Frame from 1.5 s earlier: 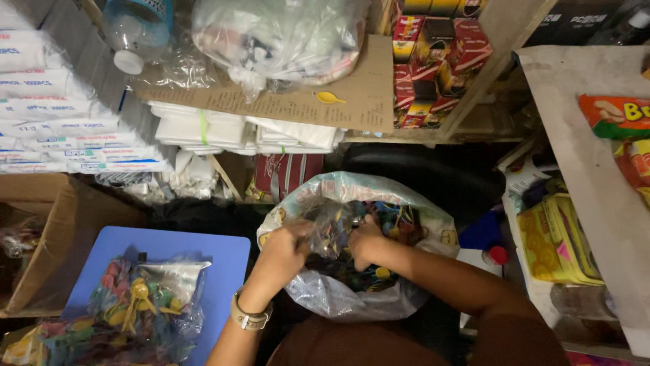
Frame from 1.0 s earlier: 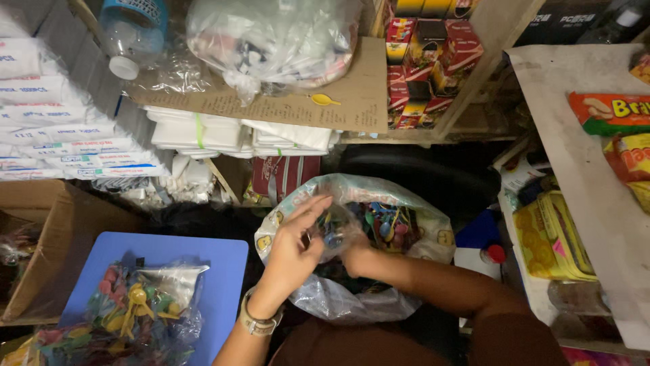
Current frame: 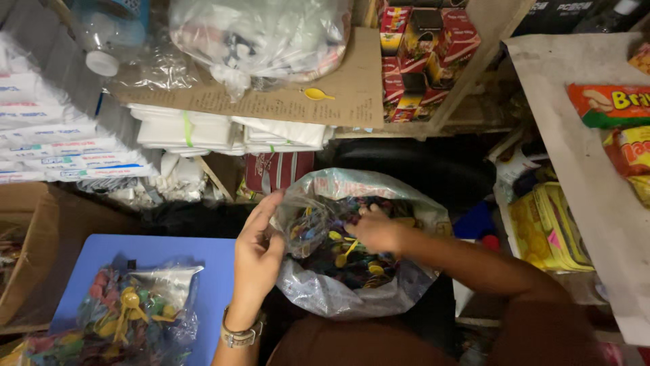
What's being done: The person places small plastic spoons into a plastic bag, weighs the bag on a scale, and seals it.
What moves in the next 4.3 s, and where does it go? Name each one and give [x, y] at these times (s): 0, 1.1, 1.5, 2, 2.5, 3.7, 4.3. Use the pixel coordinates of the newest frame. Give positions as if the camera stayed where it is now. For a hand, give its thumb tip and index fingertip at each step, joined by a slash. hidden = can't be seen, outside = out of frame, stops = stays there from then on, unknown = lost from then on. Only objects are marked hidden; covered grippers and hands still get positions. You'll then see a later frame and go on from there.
clear plastic bag of colorful spoons: [305, 226] [310, 218] [333, 217] [339, 211] [337, 221] [325, 220] [351, 233]
handful of small colorful plastic spoons: hidden [346, 218] [415, 173] [393, 168] [362, 174] hidden hidden
left hand: [279, 237]/[278, 196] [298, 217]/[283, 186] [320, 228]/[320, 187] [347, 229]/[327, 185] [342, 221]/[332, 176] [314, 229]/[323, 187] [377, 236]/[367, 214]
right hand: [370, 246]/[349, 230] [346, 238]/[333, 210] [391, 202]/[388, 174] [364, 170]/[372, 151] [340, 194]/[362, 163] [362, 236]/[343, 212] [352, 220]/[350, 213]

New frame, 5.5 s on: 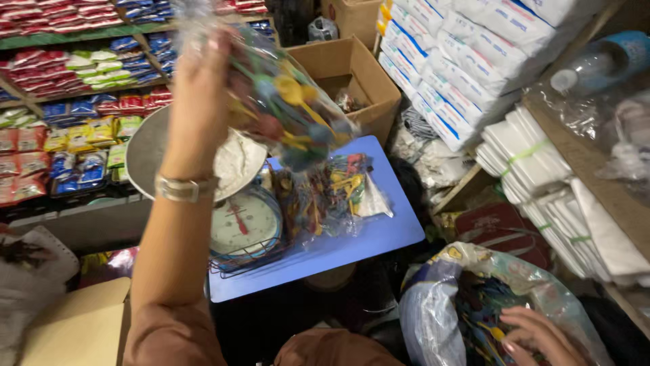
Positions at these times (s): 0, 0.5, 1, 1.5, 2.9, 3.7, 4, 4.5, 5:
clear plastic bag of colorful spoons: [276, 102] [197, 125] [205, 166] [211, 176] [211, 176] [192, 120] [290, 120] [392, 252] [393, 203]
left hand: [219, 32]/[238, 40] [176, 122]/[183, 102] [228, 215]/[231, 180] [209, 261]/[190, 163] [214, 278]/[202, 177] [168, 68]/[195, 68] [267, 14]/[284, 46] [382, 216]/[385, 217] [409, 166]/[407, 158]
right hand: [514, 341]/[512, 319] [505, 334]/[498, 304] outside/[502, 338] outside/[476, 351] outside outside/[447, 361] [489, 348]/[493, 293] [442, 218]/[430, 223] [447, 189]/[440, 183]

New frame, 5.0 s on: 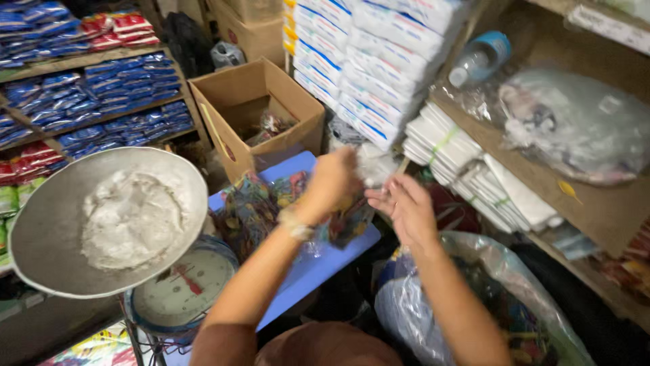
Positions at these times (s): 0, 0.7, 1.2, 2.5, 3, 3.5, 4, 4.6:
clear plastic bag of colorful spoons: [350, 208] [288, 211] [338, 250] [343, 224] [339, 226] [344, 234] stops
left hand: [356, 171]/[352, 163] [346, 203]/[343, 200] [328, 212]/[323, 215] [345, 217]/[341, 215] [342, 219]/[335, 219] [341, 220]/[339, 215] [346, 220]/[344, 215] [339, 211]/[338, 206]
right hand: [393, 184]/[386, 180] [372, 201]/[367, 205] [355, 204]/[352, 212] [351, 207]/[352, 205] [348, 220]/[353, 213] [352, 220]/[346, 202] [347, 216]/[346, 214] [347, 215]/[346, 212]

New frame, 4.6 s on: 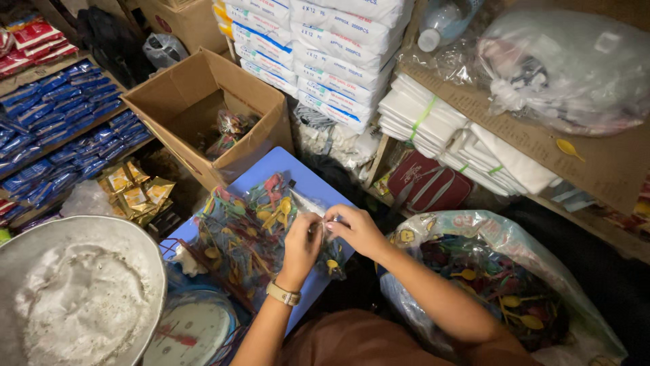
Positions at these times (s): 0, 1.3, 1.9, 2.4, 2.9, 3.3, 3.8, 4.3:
left hand: [320, 224]/[317, 219] [313, 243]/[311, 241] [326, 233]/[320, 227] [322, 235]/[317, 234] [322, 236]/[317, 236] [319, 229]/[316, 226] [323, 240]/[323, 237] [320, 235]/[316, 230]

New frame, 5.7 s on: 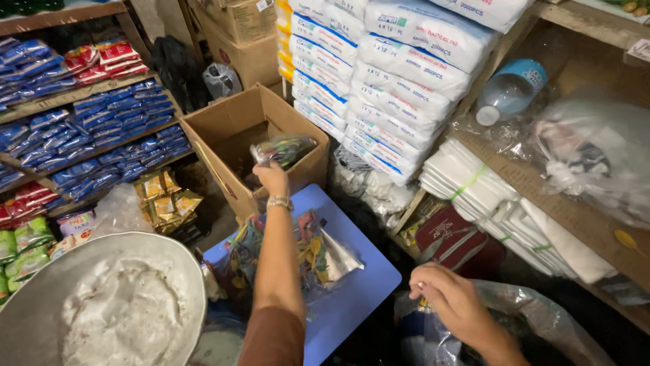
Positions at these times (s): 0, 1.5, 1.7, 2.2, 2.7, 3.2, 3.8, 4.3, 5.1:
clear plastic bag of colorful spoons: [284, 151] hidden [275, 170] stops
clear plastic bag of colorful spoons: [310, 252] [296, 252] [175, 245] [142, 352] outside outside outside outside [349, 347]
left hand: [271, 156]/[258, 158] [238, 157]/[232, 146] [51, 122]/[75, 159] [102, 318]/[106, 306] outside outside outside outside [320, 284]/[322, 276]
right hand: [421, 287]/[415, 280] [384, 363]/[374, 350] [389, 360]/[379, 353] [392, 357]/[386, 352] outside outside outside/[259, 332] [150, 282]/[153, 285] [380, 309]/[381, 304]

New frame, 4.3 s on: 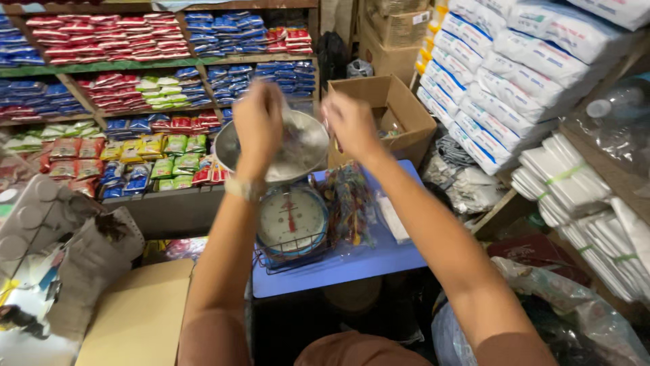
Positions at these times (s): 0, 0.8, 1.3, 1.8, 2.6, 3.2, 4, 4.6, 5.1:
clear plastic bag of colorful spoons: [297, 140] [415, 214] [411, 204] [397, 211] [398, 209] [410, 216] [430, 232] [478, 178] [467, 229]
left hand: [275, 90]/[273, 96] [409, 173]/[411, 172] [405, 195]/[404, 183] [391, 187]/[394, 183] [380, 196]/[385, 185] [406, 237]/[400, 186] [419, 211]/[422, 212] [481, 157]/[479, 158] [475, 159]/[473, 156]
right hand: [328, 110]/[326, 115] [449, 197]/[450, 198] [438, 180]/[436, 186] [436, 197]/[438, 195] [431, 197]/[430, 199] [415, 214]/[413, 212] [440, 221]/[442, 198] [502, 194]/[497, 193] [516, 184]/[509, 184]

